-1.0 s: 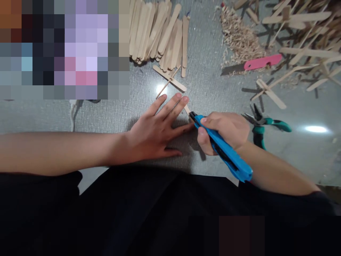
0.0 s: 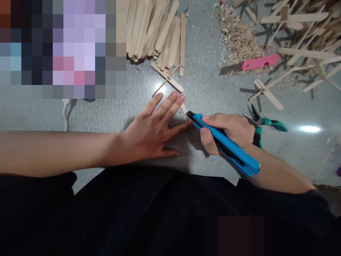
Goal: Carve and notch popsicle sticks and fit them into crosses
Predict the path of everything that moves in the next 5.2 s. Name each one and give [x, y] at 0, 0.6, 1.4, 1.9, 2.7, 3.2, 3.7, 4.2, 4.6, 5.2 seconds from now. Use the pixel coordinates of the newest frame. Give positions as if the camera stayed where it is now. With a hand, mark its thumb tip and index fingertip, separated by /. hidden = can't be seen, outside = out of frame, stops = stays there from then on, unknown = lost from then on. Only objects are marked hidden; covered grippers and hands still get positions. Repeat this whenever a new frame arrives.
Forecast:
blue utility knife: [230, 152] [219, 146] [218, 146] [229, 155] [217, 148] [217, 147] [226, 142] [226, 140] [227, 139] [228, 139]

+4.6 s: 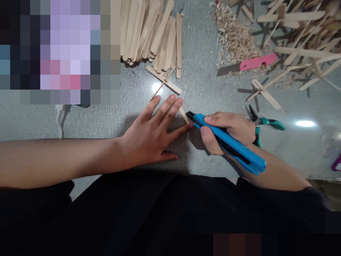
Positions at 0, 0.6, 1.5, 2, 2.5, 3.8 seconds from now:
blue utility knife: [227, 142] [228, 142] [221, 148] [224, 148] [223, 147] hidden
right hand: [201, 128]/[202, 124] [202, 128]/[202, 124] [198, 128]/[201, 133] [200, 130]/[199, 130] [200, 129]/[200, 126] unknown

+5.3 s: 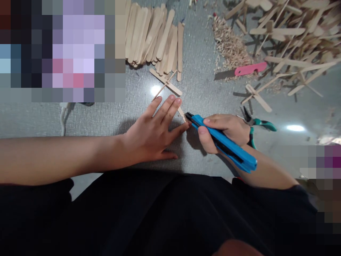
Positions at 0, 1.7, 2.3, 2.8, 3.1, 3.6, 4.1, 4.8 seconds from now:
blue utility knife: [222, 142] [220, 143] [248, 117] [246, 127] [240, 130] [237, 134] [222, 148] [219, 149]
left hand: [174, 154]/[190, 119] [174, 152]/[188, 120] [173, 153]/[191, 128] [176, 151]/[192, 124] [176, 151]/[192, 123] [176, 152]/[192, 121] [176, 152]/[190, 123] [174, 153]/[189, 122]
right hand: [199, 127]/[201, 126] [189, 125]/[190, 119] [201, 108]/[200, 116] [204, 110]/[203, 111] [201, 115]/[201, 114] [200, 117]/[201, 116] [196, 125]/[197, 128] [194, 124]/[194, 128]

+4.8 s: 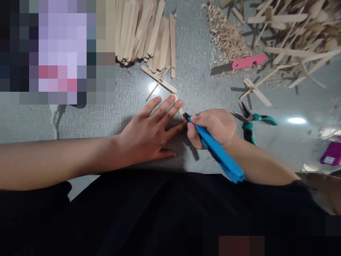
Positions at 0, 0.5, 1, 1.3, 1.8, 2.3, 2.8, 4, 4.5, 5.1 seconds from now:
blue utility knife: [215, 148] [201, 149] [222, 150] [218, 148] [216, 148] [214, 149] [214, 148] [201, 147] [202, 147] [214, 148]
right hand: [190, 123]/[190, 128] [185, 134]/[186, 134] [194, 134]/[201, 128] [192, 131]/[193, 133] [192, 131]/[192, 134] [191, 132]/[191, 136] [190, 126]/[195, 134] [185, 134]/[179, 127] [184, 134]/[184, 129] [186, 130]/[182, 131]

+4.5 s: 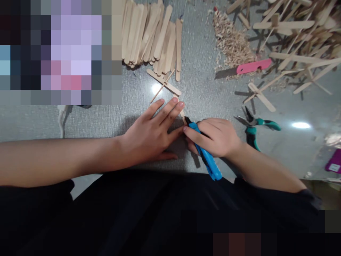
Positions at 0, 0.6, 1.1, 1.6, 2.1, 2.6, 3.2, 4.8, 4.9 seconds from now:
blue utility knife: [204, 150] [216, 151] [202, 150] [215, 151] [225, 146] [221, 145] [224, 144] stops
left hand: [174, 153]/[184, 121] [175, 151]/[188, 120] [173, 152]/[182, 123] [174, 151]/[188, 122] [174, 151]/[189, 121] [178, 133]/[177, 121] [165, 123]/[177, 119] [161, 125]/[175, 120] [160, 125]/[175, 120]
right hand: [187, 136]/[186, 131] [189, 132]/[185, 133] [185, 137]/[184, 130] [193, 136]/[187, 130] [198, 131]/[192, 127] [196, 131]/[191, 128] [197, 134]/[199, 124] [199, 129]/[201, 128] [197, 129]/[200, 129]

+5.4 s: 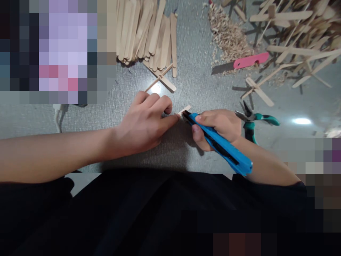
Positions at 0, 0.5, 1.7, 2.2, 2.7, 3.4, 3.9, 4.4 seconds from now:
blue utility knife: [218, 143] [221, 141] [224, 142] [219, 144] [216, 144] [212, 147] [227, 148] hidden
left hand: [161, 121]/[175, 117] [164, 121]/[172, 120] [164, 126]/[169, 122] [164, 125]/[172, 120] [164, 125]/[169, 123] [169, 126]/[171, 123] [172, 123]/[171, 122] [168, 125]/[170, 123]
right hand: [194, 127]/[194, 129] [189, 121]/[195, 124] [195, 126]/[196, 125] [191, 129]/[194, 126] [189, 129]/[194, 130] [188, 129]/[192, 135] [197, 130]/[200, 132] unknown

